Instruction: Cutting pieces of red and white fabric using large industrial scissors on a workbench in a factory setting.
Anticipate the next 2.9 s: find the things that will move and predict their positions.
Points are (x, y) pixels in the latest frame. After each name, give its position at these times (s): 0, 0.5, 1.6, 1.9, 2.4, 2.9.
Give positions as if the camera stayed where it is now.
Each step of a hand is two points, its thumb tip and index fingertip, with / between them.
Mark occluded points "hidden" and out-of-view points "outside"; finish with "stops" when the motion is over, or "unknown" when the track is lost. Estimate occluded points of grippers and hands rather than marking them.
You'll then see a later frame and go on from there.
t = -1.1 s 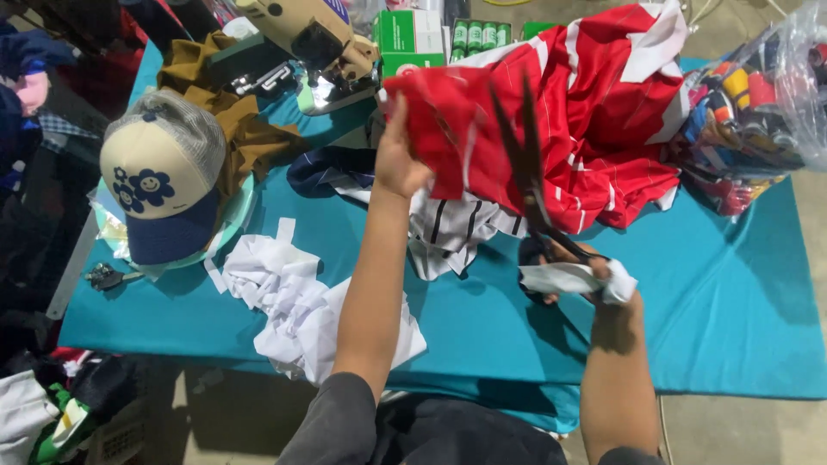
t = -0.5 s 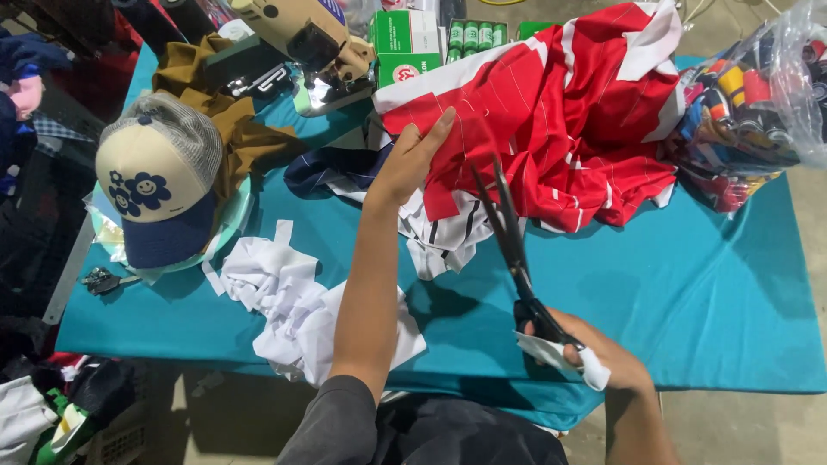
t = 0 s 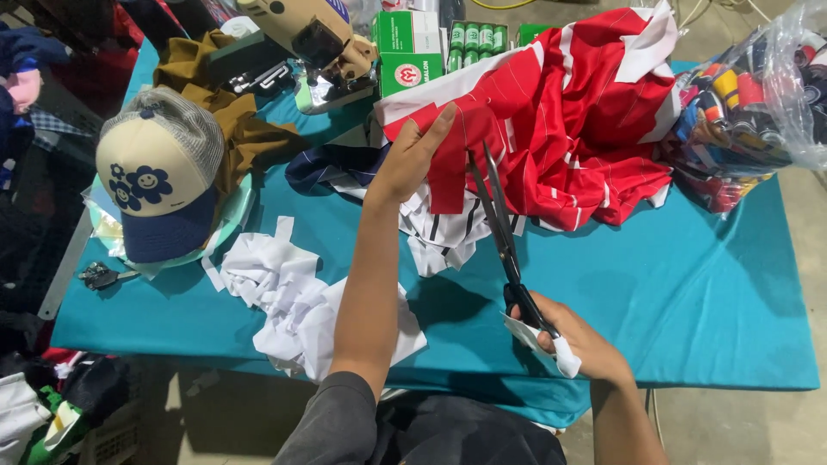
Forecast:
large black tailoring scissors: (509, 258) (492, 211) (476, 190) (475, 193) stops
left hand: (451, 115)/(447, 130) (467, 126)/(470, 152) (436, 99)/(445, 113) (429, 97)/(451, 107) (433, 98)/(452, 108) (423, 93)/(428, 130)
right hand: (542, 335)/(510, 325) (504, 290)/(485, 276) (492, 264)/(479, 257) (485, 265)/(479, 257) (478, 262)/(482, 258) (480, 261)/(490, 264)

